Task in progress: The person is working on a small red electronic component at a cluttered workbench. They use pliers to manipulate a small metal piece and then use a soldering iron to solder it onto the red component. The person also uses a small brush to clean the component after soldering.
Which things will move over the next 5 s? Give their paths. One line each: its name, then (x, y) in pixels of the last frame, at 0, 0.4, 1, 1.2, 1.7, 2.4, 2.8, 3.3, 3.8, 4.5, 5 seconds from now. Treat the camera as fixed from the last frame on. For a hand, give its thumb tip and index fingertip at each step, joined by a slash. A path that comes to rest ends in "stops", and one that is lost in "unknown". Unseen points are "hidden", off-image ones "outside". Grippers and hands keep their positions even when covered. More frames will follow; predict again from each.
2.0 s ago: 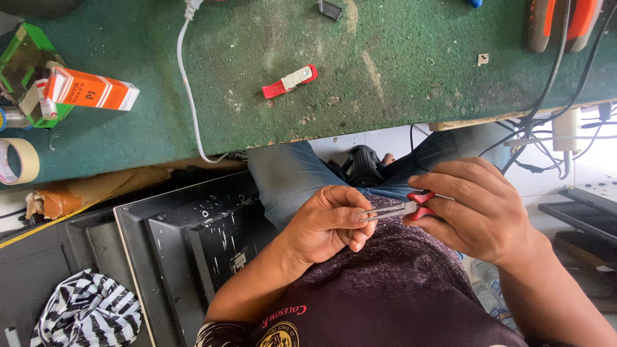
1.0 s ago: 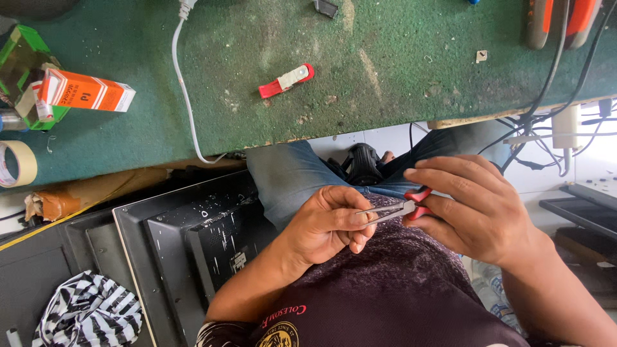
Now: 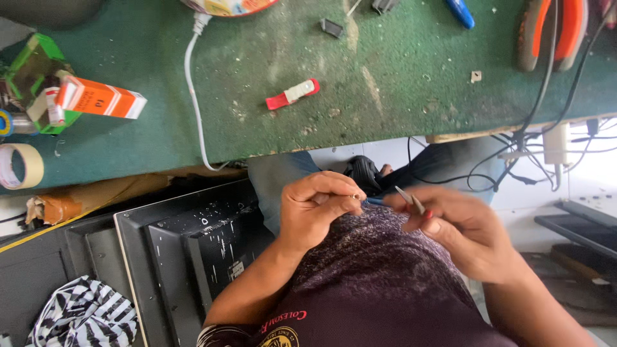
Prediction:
red-handled needle-nose pliers: (420, 209) (393, 236) (397, 236) (398, 237) (401, 238) stops
tiny metal piece: (356, 197) (363, 200) (365, 207) (365, 210) (367, 210) (368, 213) (368, 215) stops
left hand: (356, 204)/(353, 195) (362, 207)/(357, 196) (366, 213)/(363, 205) (366, 216)/(363, 207) (366, 216)/(364, 207) (367, 220)/(362, 210) (368, 221)/(367, 212) (368, 222)/(366, 213) stops
right hand: (427, 224)/(409, 230) (412, 233)/(412, 271) (413, 231)/(419, 266) (414, 233)/(424, 264) (416, 232)/(421, 270) (416, 234)/(426, 267) (416, 235)/(421, 271) stops

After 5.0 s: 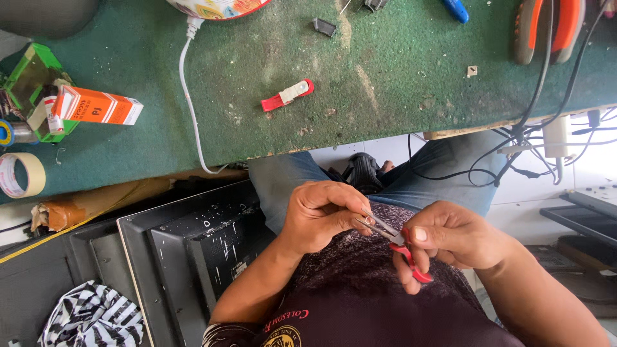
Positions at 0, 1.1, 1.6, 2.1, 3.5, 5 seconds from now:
red-handled needle-nose pliers: (399, 241) (395, 210) (400, 207) (396, 205) (391, 204) (390, 193)
tiny metal piece: (363, 218) (362, 187) (362, 190) (366, 187) (360, 186) (376, 208)
left hand: (361, 220)/(361, 213) (362, 192)/(356, 184) (367, 200)/(356, 185) (361, 190)/(357, 186) (357, 194)/(352, 180) (368, 216)/(374, 210)
right hand: (414, 236)/(424, 270) (397, 216)/(394, 248) (409, 211)/(422, 248) (407, 207)/(418, 244) (395, 210)/(408, 247) (386, 220)/(382, 207)

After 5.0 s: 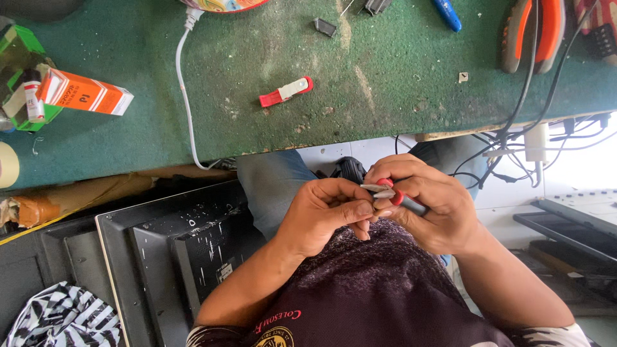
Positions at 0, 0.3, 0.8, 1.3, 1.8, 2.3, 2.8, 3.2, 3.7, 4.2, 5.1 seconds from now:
red-handled needle-nose pliers: (385, 191) (389, 180) (422, 62) (432, 55) stops
red component with metal strip: (286, 93) (286, 93) (286, 93) (286, 93) (290, 96) (294, 100) (298, 104) (305, 118) (295, 113) (291, 104) (296, 104)
tiny metal piece: (374, 203) (375, 196) (303, 141) (326, 131) hidden hidden hidden hidden hidden (333, 84) (320, 97)
left hand: (367, 210)/(371, 206) (364, 199)/(365, 194) (297, 150)/(294, 140) (313, 124)/(320, 124) (340, 76)/(331, 82) (315, 84)/(317, 49) (307, 111)/(304, 81) (316, 125)/(309, 96) (302, 120)/(292, 91) (295, 106)/(275, 94) (300, 110)/(280, 99)
right hand: (386, 214)/(382, 201) (389, 208)/(390, 186) (392, 91)/(412, 74) (336, 134)/(332, 120) (381, 81)/(382, 66) (377, 86)/(376, 72) (343, 113)/(344, 88) (330, 127)/(332, 106) (352, 107)/(356, 82) (339, 90)/(338, 77) (321, 101)/(319, 87)

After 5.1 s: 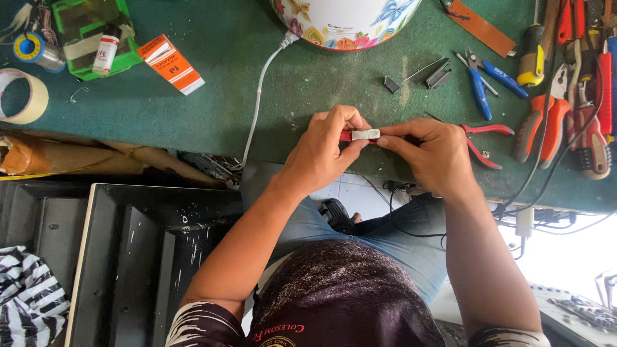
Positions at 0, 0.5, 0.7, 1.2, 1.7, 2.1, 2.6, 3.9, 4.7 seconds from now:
left hand: (362, 142)/(356, 128) (361, 142)/(355, 128) (361, 143)/(355, 130) (364, 142)/(356, 129) (367, 144)/(361, 131) (366, 143)/(360, 130) (366, 141)/(361, 129) (370, 142)/(378, 124) (370, 141)/(377, 123)
right hand: (380, 140)/(382, 129) (382, 146)/(380, 133) (388, 147)/(389, 132) (384, 146)/(384, 133) (391, 145)/(392, 138) (391, 141)/(392, 136) (389, 136)/(388, 136) (385, 140)/(385, 130) (373, 148)/(376, 147)

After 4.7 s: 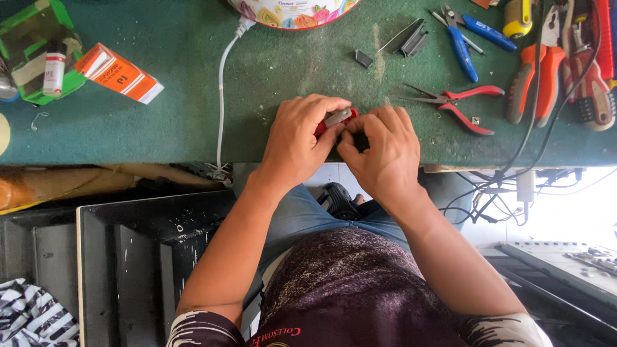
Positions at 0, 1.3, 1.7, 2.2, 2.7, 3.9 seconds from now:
right hand: (349, 131)/(352, 130) (352, 121)/(349, 119) (362, 113)/(361, 110) (357, 115)/(354, 112) (351, 120)/(355, 109) (359, 124)/(358, 116)

